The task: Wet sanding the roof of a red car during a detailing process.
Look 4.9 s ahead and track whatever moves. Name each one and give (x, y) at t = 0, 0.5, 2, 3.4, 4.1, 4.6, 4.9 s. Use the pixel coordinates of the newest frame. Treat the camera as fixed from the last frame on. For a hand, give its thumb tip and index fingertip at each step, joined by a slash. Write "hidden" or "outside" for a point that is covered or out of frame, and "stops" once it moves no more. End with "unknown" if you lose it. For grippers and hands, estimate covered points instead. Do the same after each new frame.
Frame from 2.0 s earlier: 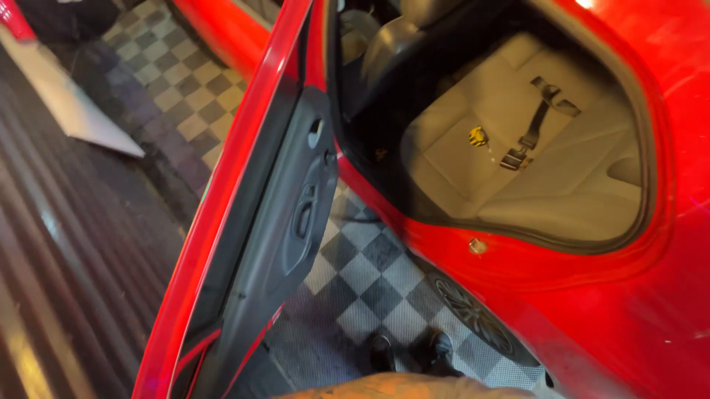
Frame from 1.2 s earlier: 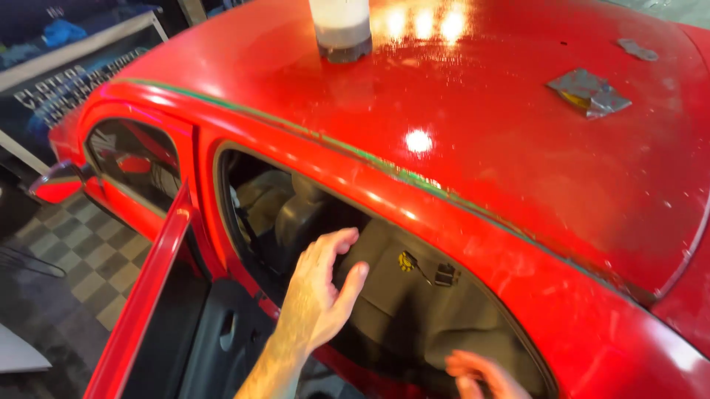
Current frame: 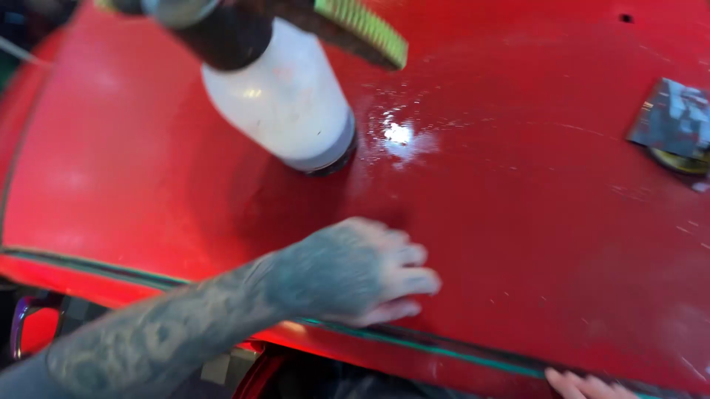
dark gray sandpaper sheet: (674, 120) (674, 120) (674, 120) (480, 173) (521, 177) (532, 182) (526, 175)
black and yellow backing disc: (679, 161) (679, 161) (679, 161) hidden (538, 217) hidden hidden
left hand: (409, 315)/(420, 288) (343, 363)/(335, 329) (310, 348)/(318, 323) (308, 356)/(310, 334) (518, 235)/(557, 173) (564, 250)/(577, 187) (553, 230)/(570, 183)
right hand: (547, 397)/(559, 376) outside/(577, 393) outside/(586, 392) (455, 202)/(506, 159) (596, 366)/(670, 366) (582, 397)/(672, 396) outside/(658, 378)

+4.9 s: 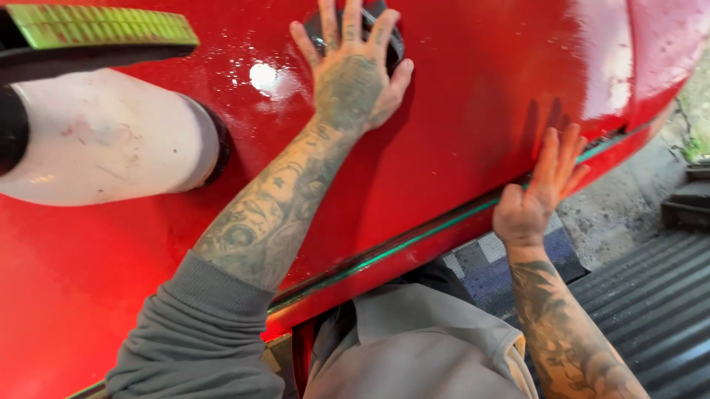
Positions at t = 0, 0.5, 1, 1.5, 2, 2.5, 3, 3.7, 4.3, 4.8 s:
dark gray sandpaper sheet: (361, 33) (345, 29) (316, 35) (329, 84) (370, 64) outside outside outside outside outside
white pump spray bottle: (94, 139) (94, 139) (94, 139) (111, 133) outside stops
left hand: (407, 69)/(391, 13) (385, 71)/(388, 17) (368, 69)/(361, 45) (307, 148)/(282, 90) (384, 53)/outside outside (308, 56)/(294, 6) outside (312, 14)/outside outside
right hand: (515, 185)/(552, 129) (518, 186)/(546, 131) (519, 181)/(547, 129) (505, 172)/(521, 139) (500, 183)/(504, 185) (497, 196)/(501, 196) (505, 198)/(508, 199) (499, 198)/(507, 198) (502, 192)/(511, 194) (499, 189)/(508, 195)

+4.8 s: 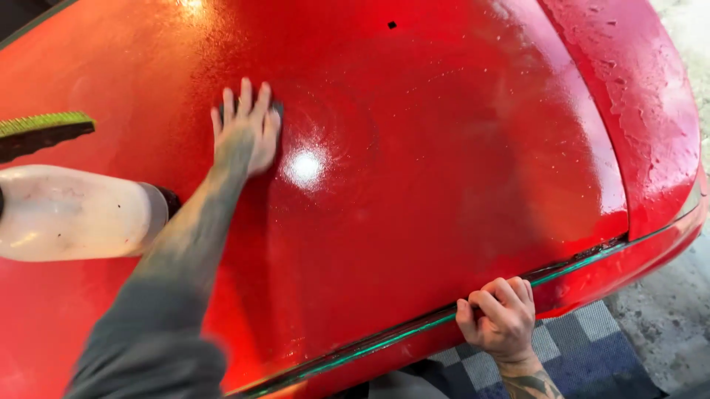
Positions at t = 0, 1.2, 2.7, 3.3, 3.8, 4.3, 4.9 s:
dark gray sandpaper sheet: (257, 115) (327, 201) (407, 78) (414, 48) (424, 121) (436, 215) (383, 244)
left hand: (275, 116)/(263, 85) (354, 228)/(356, 189) (415, 86)/(412, 52) (422, 58)/(420, 28) (437, 137)/(445, 102) (439, 230)/(454, 192) (390, 262)/(394, 219)
right hand: (465, 295)/(474, 302) (476, 285)/(482, 291) (471, 287)/(476, 291) (467, 288)/(474, 290) (476, 289)/(486, 294) (480, 288)/(488, 292) (482, 283)/(487, 288)

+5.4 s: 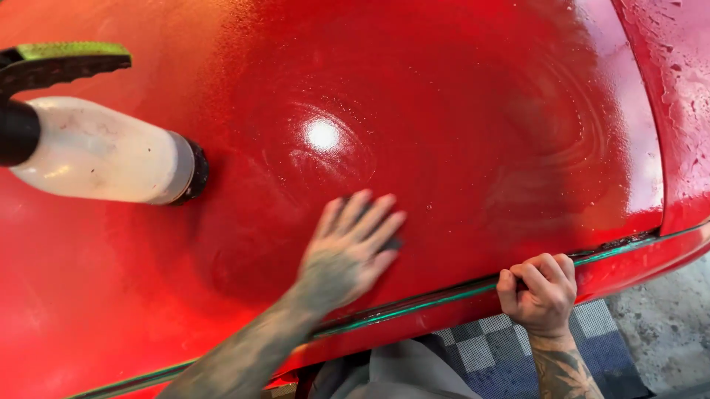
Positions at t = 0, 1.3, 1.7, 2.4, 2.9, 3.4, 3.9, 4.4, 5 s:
dark gray sandpaper sheet: (368, 225) (283, 141) (302, 172) (403, 114) (395, 106) (326, 115) (296, 124) (322, 187) (308, 266)
left hand: (394, 256)/(398, 214) (312, 155)/(298, 120) (308, 186)/(300, 146) (408, 131)/(404, 92) (402, 124)/(396, 87) (346, 130)/(335, 97) (315, 134)/(302, 97) (338, 206)/(328, 166) (328, 299)/(333, 257)

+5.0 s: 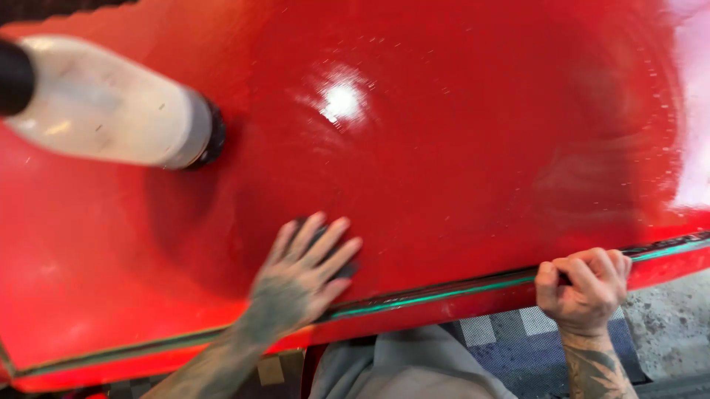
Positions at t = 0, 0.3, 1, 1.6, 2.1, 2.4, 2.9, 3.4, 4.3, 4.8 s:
dark gray sandpaper sheet: (327, 249) (370, 246) (391, 266) (540, 208) (352, 213) (279, 251) (265, 250) (256, 244) (328, 87) outside
black and yellow backing disc: hidden hidden hidden hidden hidden (278, 281) (264, 285) (261, 279) (421, 102) (518, 152)
left hand: (348, 284)/(355, 241) (385, 293)/(410, 261) (408, 308)/(432, 275) (563, 251)/(593, 214) (390, 245)/(396, 202) (246, 273)/(212, 216) (258, 290)/(252, 254) (236, 288)/(233, 262) (256, 59)/(257, 52) outside
right hand: (547, 261)/(552, 269) (565, 274)/(565, 274) (583, 286)/(580, 280) (582, 283)/(581, 276) (586, 272)/(585, 268) (558, 254)/(546, 251) (288, 299)/(272, 253) (279, 300)/(274, 258) (396, 136)/(458, 77) (527, 171)/(526, 128)

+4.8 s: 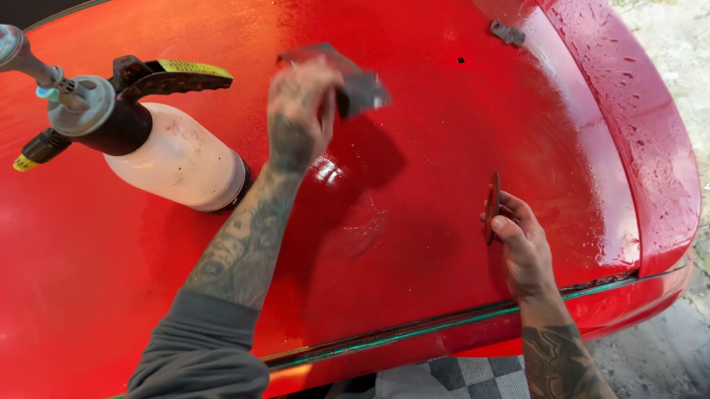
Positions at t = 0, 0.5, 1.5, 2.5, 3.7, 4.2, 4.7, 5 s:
dark gray sandpaper sheet: (346, 82) (329, 124) stops
black and yellow backing disc: (491, 208) (387, 265) (386, 236) hidden hidden hidden (361, 250) (358, 227)
left hand: (329, 86)/(335, 79) (349, 237)/(349, 213) (416, 256)/(410, 213) (329, 222)/(298, 195) (344, 239)/(314, 204) (394, 254)/(373, 212) (375, 260)/(365, 220) (377, 238)/(366, 203)
right hand: (499, 220)/(495, 194) (380, 296)/(393, 241) (521, 274)/(527, 274) (516, 284)/(522, 303) (520, 291)/(526, 313) (520, 289)/(524, 307) (518, 292)/(523, 313) (518, 288)/(522, 307)

